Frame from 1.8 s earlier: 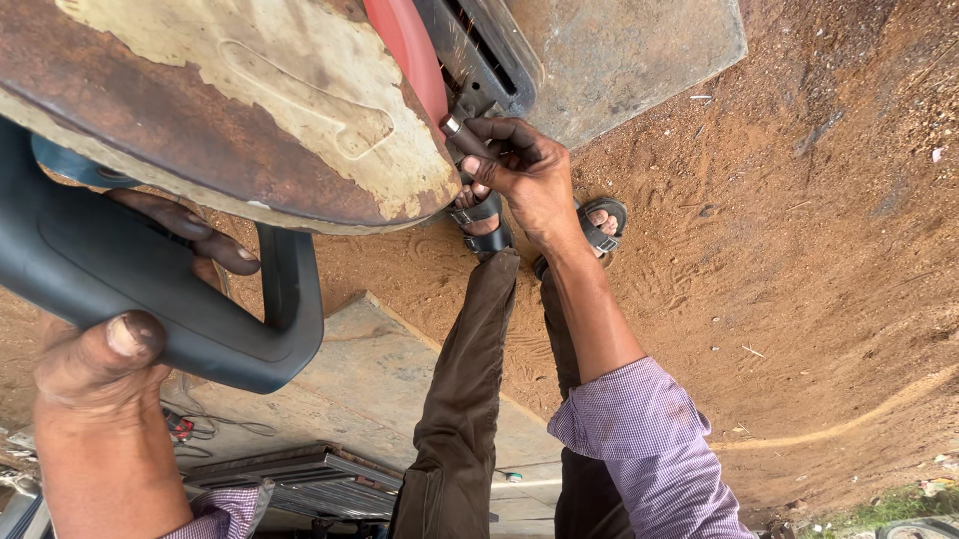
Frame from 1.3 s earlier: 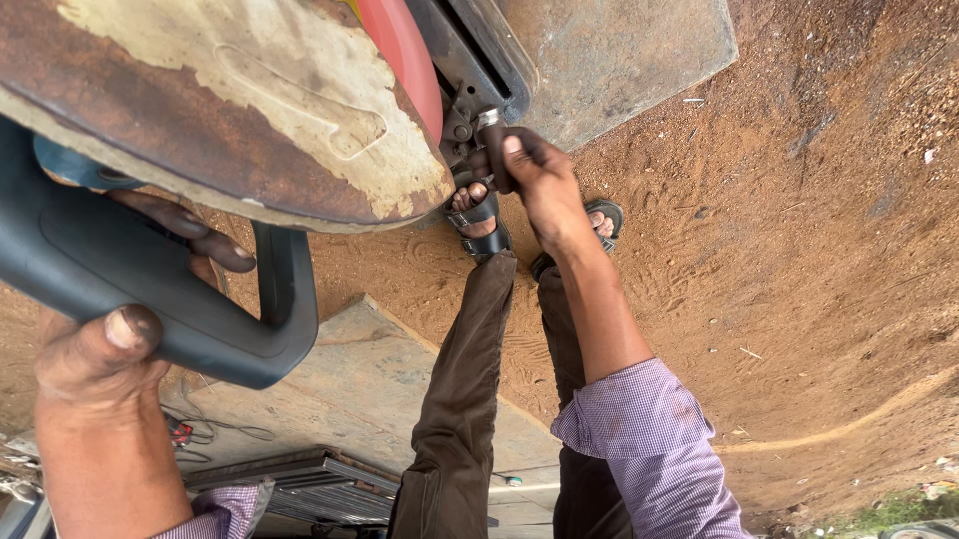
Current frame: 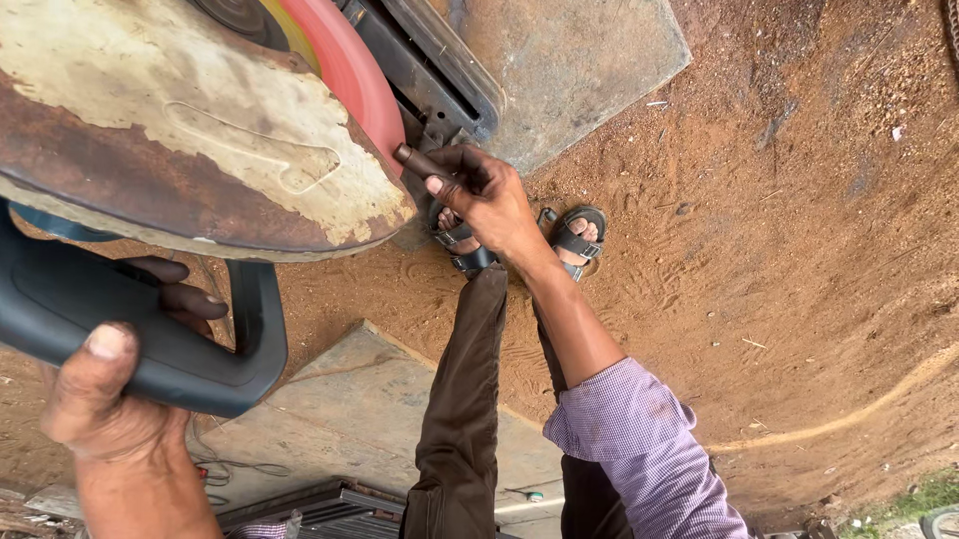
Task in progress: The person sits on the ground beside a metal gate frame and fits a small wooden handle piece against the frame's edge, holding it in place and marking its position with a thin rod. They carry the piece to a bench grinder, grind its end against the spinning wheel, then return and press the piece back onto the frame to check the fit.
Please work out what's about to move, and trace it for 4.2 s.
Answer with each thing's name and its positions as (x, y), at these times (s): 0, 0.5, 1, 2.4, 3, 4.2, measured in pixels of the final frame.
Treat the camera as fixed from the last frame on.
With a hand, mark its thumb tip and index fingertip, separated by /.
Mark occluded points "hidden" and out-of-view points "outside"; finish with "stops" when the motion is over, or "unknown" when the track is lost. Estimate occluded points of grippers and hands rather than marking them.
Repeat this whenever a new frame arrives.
left hand: (126, 336)/(132, 274) (127, 343)/(152, 291) (132, 348)/(158, 287) (113, 362)/(157, 305) (118, 369)/(151, 308) (125, 374)/(168, 311)
right hand: (428, 183)/(432, 162) (432, 184)/(432, 160) (440, 168)/(429, 176) (426, 192)/(432, 160) (431, 184)/(426, 159) (437, 182)/(436, 155)

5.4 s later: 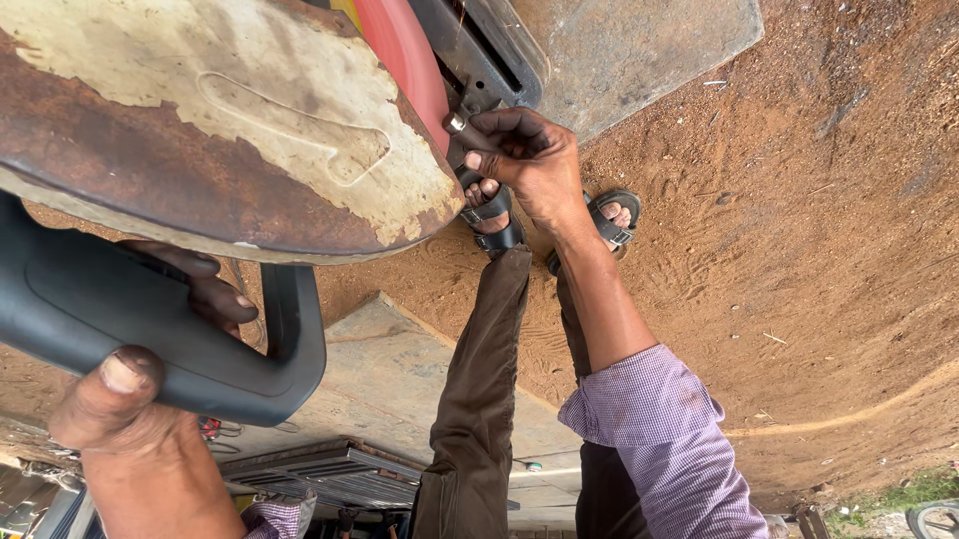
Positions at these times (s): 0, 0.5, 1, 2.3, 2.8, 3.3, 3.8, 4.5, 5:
small brown cylindrical handle piece: (470, 138) (471, 143) (470, 135) outside outside outside outside outside outside
left hand: (137, 360)/(179, 285) (141, 355)/(179, 282) (143, 356)/(180, 276) outside outside outside outside outside outside
right hand: (470, 157)/(476, 124) (481, 140)/(469, 134) (472, 154)/(475, 131) outside outside outside outside outside outside

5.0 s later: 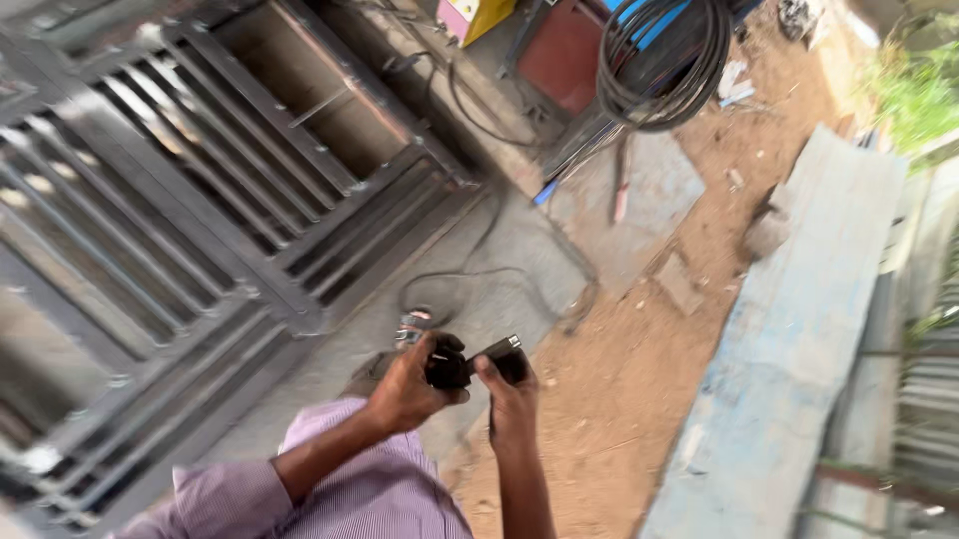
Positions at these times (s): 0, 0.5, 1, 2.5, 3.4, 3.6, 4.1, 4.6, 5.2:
small brown cylindrical handle piece: (496, 355) (631, 168) (598, 100) (440, 143) (434, 145) stops
left hand: (467, 397)/(456, 349) (612, 192)/(598, 155) (602, 123)/(579, 118) (452, 151)/(453, 153) (446, 158)/(446, 156) stops
right hand: (484, 358)/(487, 351) (645, 180)/(636, 169) (593, 99)/(589, 101) (433, 144)/(434, 146) (426, 142)/(431, 145) (426, 142)/(428, 145) (424, 142)/(425, 143) (427, 133)/(425, 134) (429, 141)/(424, 140)

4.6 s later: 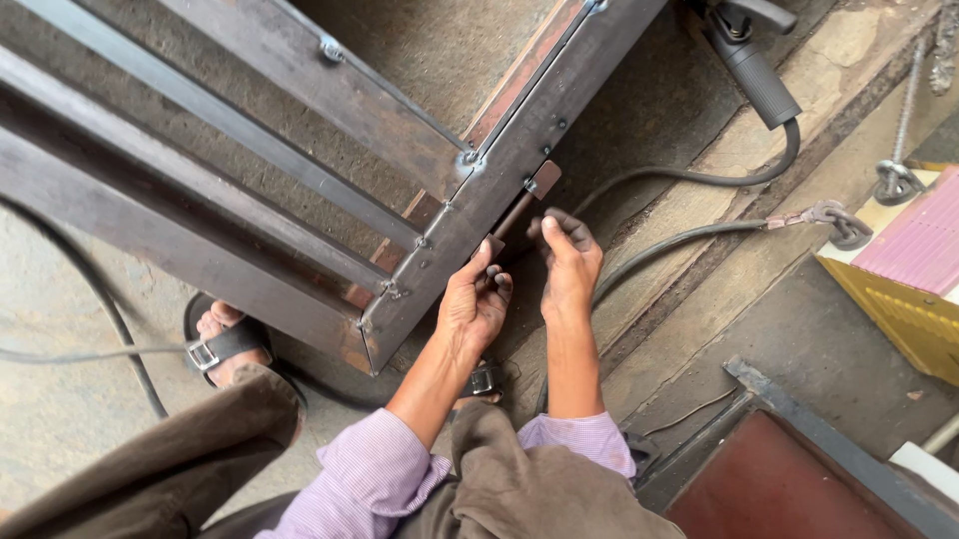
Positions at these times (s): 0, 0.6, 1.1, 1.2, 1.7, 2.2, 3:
left hand: (486, 233)/(491, 235) (484, 235)/(491, 237) (485, 235)/(488, 239) (485, 234)/(488, 240) (484, 236)/(487, 241) (482, 236)/(486, 241) (494, 257)/(498, 258)
right hand: (533, 199)/(539, 189) (512, 207)/(525, 188) (517, 198)/(519, 186) (530, 204)/(533, 193) (509, 231)/(517, 215) (495, 234)/(495, 230) (497, 237)/(505, 237)

